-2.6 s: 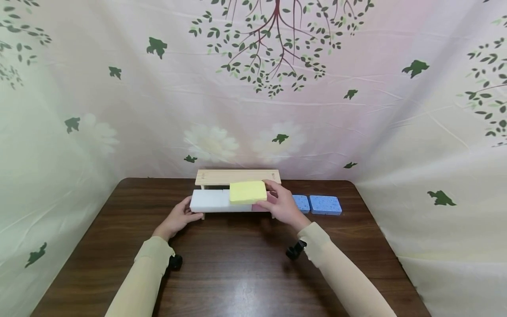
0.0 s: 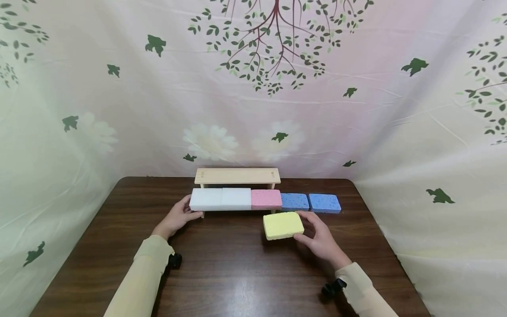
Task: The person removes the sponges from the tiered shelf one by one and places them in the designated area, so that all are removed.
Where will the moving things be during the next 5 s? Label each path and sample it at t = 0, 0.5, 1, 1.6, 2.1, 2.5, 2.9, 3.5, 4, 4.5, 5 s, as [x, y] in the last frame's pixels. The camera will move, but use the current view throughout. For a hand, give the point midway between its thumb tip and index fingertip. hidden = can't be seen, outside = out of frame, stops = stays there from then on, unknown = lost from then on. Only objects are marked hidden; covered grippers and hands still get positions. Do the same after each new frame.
yellow sponge: [284, 225] [292, 226] [295, 225] stops
right hand: [298, 225] [306, 227] [309, 226] [311, 224] [311, 225] [312, 223] [313, 223] [313, 222] [314, 218] [296, 208] [284, 202]

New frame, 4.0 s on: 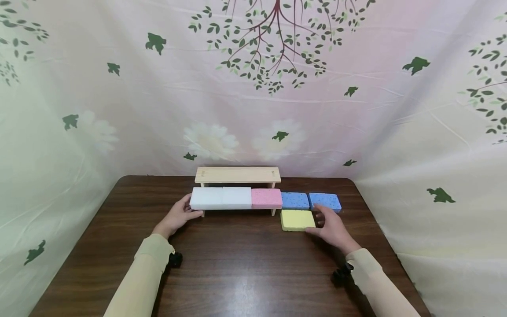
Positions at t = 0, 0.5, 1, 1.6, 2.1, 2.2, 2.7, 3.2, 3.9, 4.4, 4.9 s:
pink sponge: [266, 198] [266, 198] [266, 198] [266, 198] [266, 198] [268, 198] [271, 199] [276, 201] [284, 207] [293, 208] [303, 209]
right hand: [314, 217] [296, 207] [284, 201] [278, 198] [278, 198] [279, 199] [283, 200] [288, 201] [296, 208] [305, 209] [316, 212]

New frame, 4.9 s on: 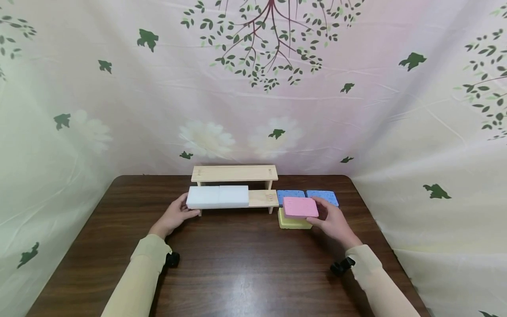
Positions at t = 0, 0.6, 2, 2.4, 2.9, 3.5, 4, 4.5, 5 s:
pink sponge: [300, 207] [311, 209] [331, 218] [334, 220] [332, 222] [329, 220] stops
right hand: [313, 210] [325, 212] [346, 220] [348, 221] [346, 224] [344, 224] stops

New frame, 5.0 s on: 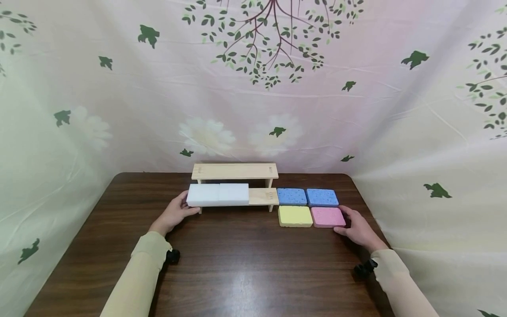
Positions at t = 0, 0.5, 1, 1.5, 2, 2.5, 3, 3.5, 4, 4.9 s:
right hand: [342, 219] [338, 206] [322, 202] [303, 200] [284, 199] [269, 200] [257, 198] [252, 195] [248, 194] [248, 193]

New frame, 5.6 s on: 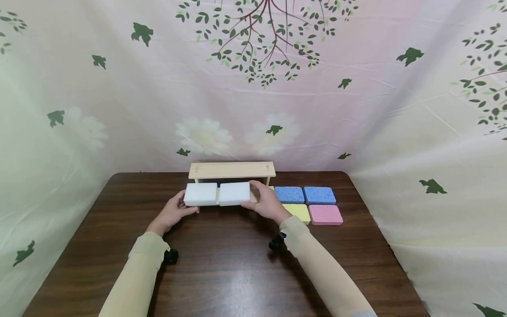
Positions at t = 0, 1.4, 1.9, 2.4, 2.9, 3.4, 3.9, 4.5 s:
white sponge: [234, 194] [248, 202] [252, 207] [258, 212] [272, 219] [281, 225] [285, 231] [290, 234]
right hand: [248, 193] [262, 202] [266, 207] [272, 213] [286, 221] [294, 228] [299, 234] [304, 236]

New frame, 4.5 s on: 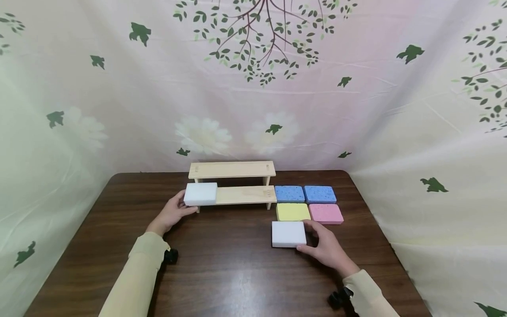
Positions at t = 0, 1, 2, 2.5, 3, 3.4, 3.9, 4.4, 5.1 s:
right hand: [304, 236] [312, 237] [315, 232] [303, 218] [274, 211] [257, 207] [240, 202] [231, 198] [220, 194]

